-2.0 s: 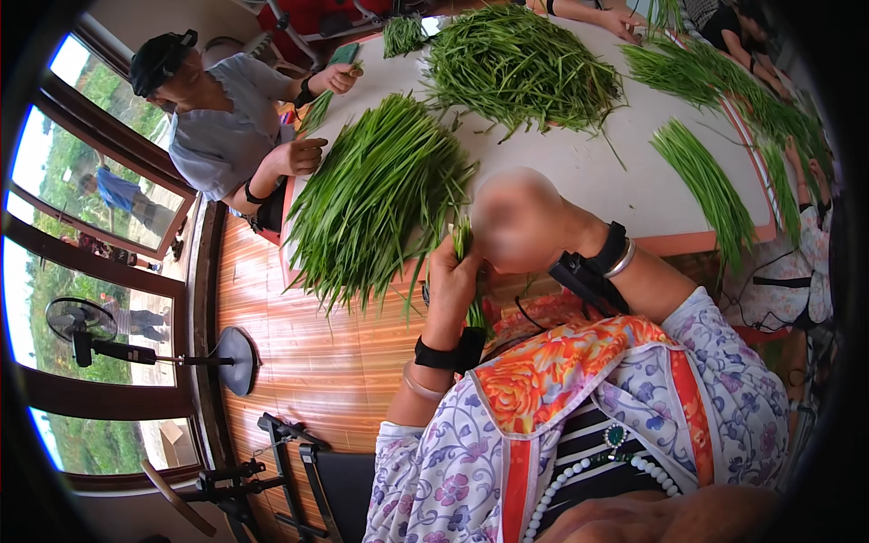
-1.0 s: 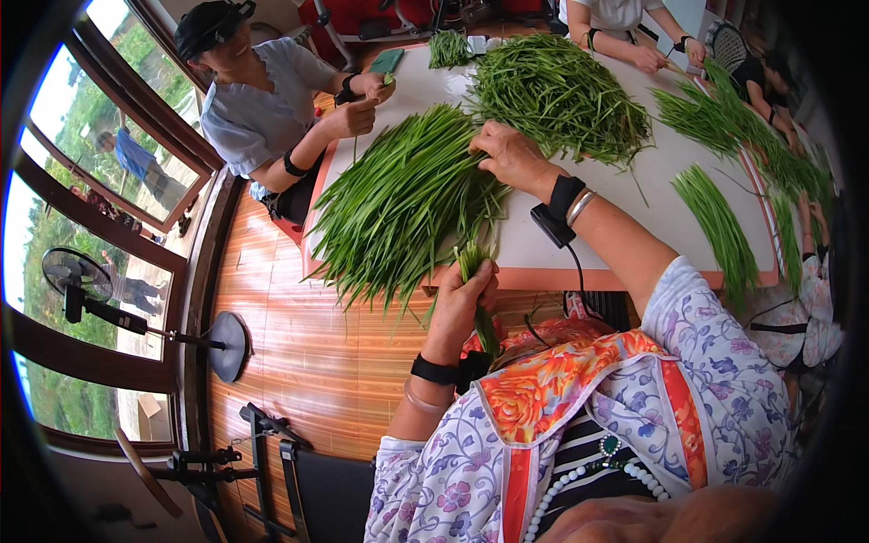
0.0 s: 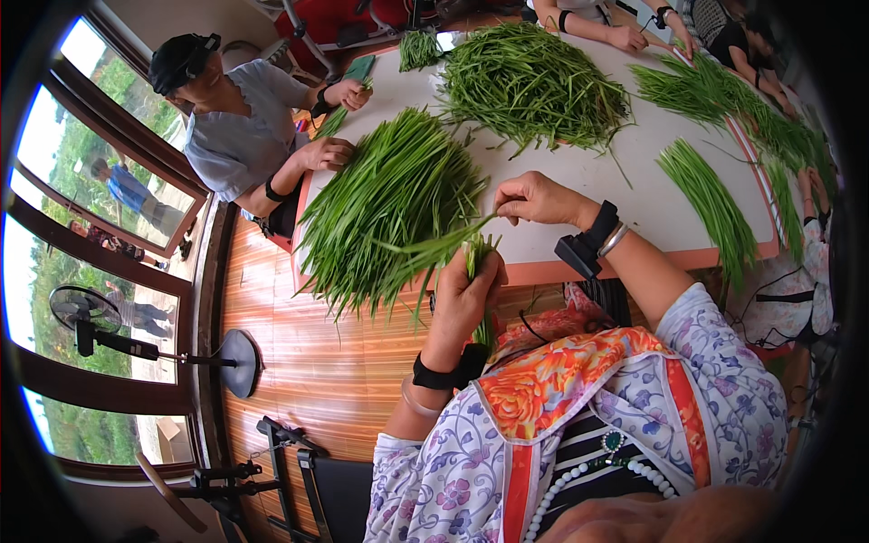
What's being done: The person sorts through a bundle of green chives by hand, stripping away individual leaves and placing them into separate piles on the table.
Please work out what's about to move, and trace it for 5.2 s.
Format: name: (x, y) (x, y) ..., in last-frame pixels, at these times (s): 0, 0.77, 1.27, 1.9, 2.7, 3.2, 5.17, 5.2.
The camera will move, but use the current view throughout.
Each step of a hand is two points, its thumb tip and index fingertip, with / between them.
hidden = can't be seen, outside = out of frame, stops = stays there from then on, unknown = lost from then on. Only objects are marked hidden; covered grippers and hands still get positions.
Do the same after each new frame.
bunch of green chives: (479, 285) (481, 290) (488, 294) (479, 306) (453, 304) (449, 311) (430, 320) (429, 321)
left hand: (492, 255)/(499, 257) (487, 254)/(495, 255) (493, 257)/(502, 263) (487, 261)/(484, 271) (450, 262)/(454, 274) (449, 271)/(450, 280) (428, 281)/(436, 289) (429, 282)/(437, 290)
right hand: (500, 209)/(500, 214) (498, 241)/(488, 228) (482, 253)/(449, 235) (468, 260)/(470, 254) (486, 171)/(482, 168) (486, 175)/(484, 168) (465, 154)/(457, 147) (465, 155)/(457, 147)

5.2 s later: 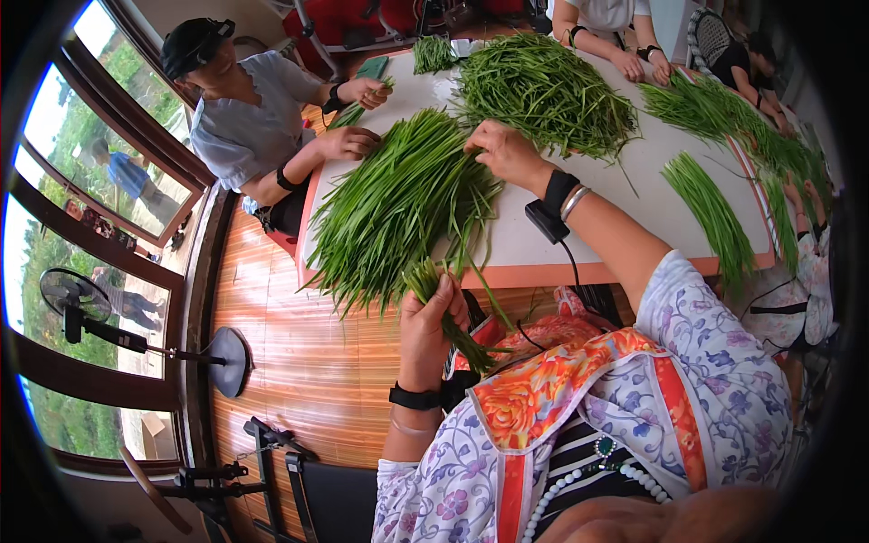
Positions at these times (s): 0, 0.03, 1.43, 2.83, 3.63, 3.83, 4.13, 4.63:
bunch of green chives: (445, 315) (445, 315) (491, 265) (486, 291) (477, 294) (474, 294) (474, 296) (457, 289)
left hand: (446, 275)/(453, 284) (446, 276)/(453, 285) (507, 231)/(510, 233) (489, 254)/(496, 258) unknown
right hand: (480, 156)/(473, 148) (480, 157)/(472, 148) (532, 244)/(534, 235) (502, 219)/(502, 212) (489, 162)/(492, 160) (495, 157)/(496, 155) (482, 150)/(485, 150) (514, 157)/(515, 156)

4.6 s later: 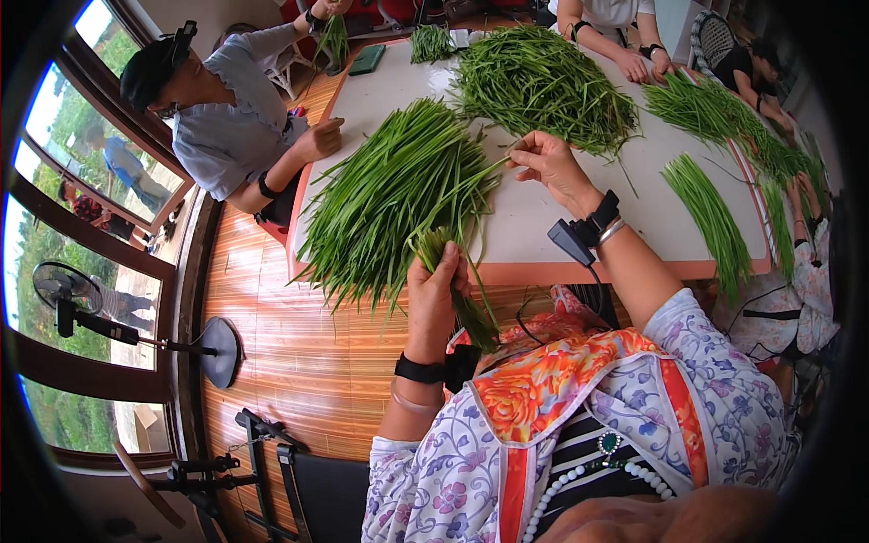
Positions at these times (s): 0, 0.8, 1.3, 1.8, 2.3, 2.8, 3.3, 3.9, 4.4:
bunch of green chives: (452, 286) (474, 280) (441, 304) (447, 301) (454, 298) (454, 300) (462, 296) (500, 264) (493, 278)
single chive stalk: hidden hidden hidden hidden hidden (487, 180) (544, 167) (516, 263) hidden
left hand: (452, 243)/(457, 254) (482, 250)/(486, 251) (438, 255)/(444, 264) (447, 253)/(451, 261) (453, 253)/(458, 261) (454, 255)/(458, 262) (462, 248)/(466, 259) (515, 228)/(522, 229) (505, 241)/(512, 243)
right hand: (513, 151)/(514, 151) (499, 209)/(504, 208) (492, 187)/(499, 190) (492, 185)/(502, 190) (501, 186)/(498, 178) (540, 164)/(542, 163) (614, 144)/(615, 142) (528, 218)/(527, 210) (512, 225)/(511, 220)

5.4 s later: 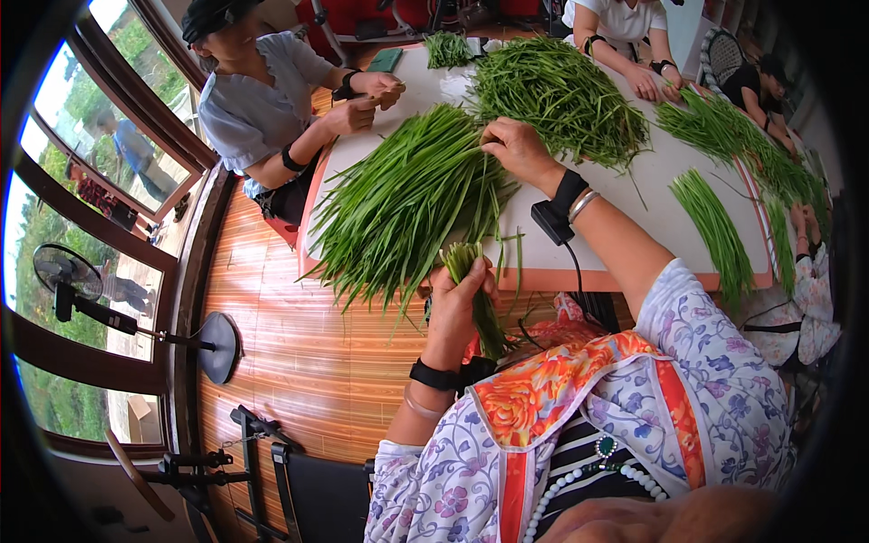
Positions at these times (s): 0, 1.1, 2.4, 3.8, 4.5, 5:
bunch of green chives: (477, 296) (510, 280) (417, 336) (490, 286) (489, 290) (492, 303)
left hand: (482, 260)/(488, 265) (527, 258)/(524, 256) (406, 295)/(416, 301) (483, 244)/(493, 243) (496, 251)/(504, 252) (496, 255)/(504, 261)
right hand: (486, 146)/(490, 140) (551, 250)/(561, 246) (501, 160)/(504, 152) (492, 225)/(485, 221) (490, 242)/(462, 215) (485, 246)/(458, 230)

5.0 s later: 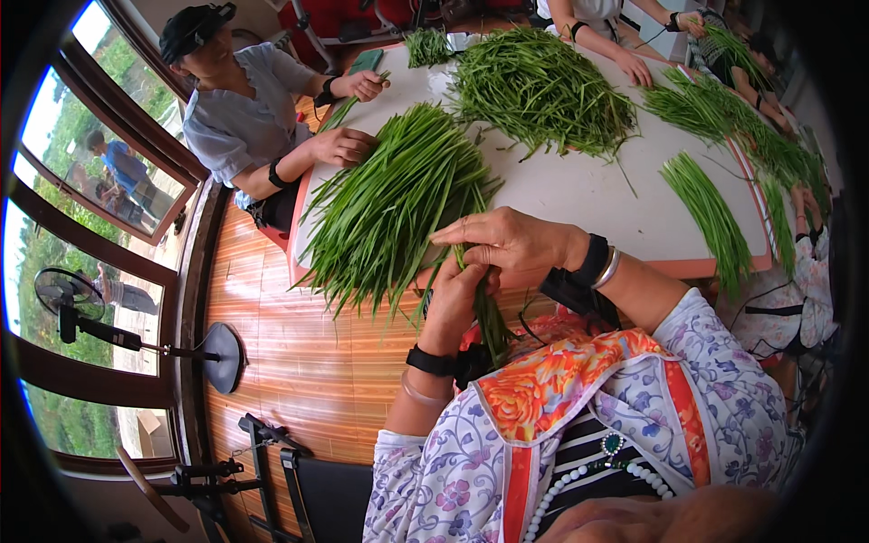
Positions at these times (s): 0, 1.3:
left hand: (482, 253)/(490, 258) (472, 260)/(476, 275)
right hand: (469, 244)/(440, 230) (468, 130)/(470, 127)

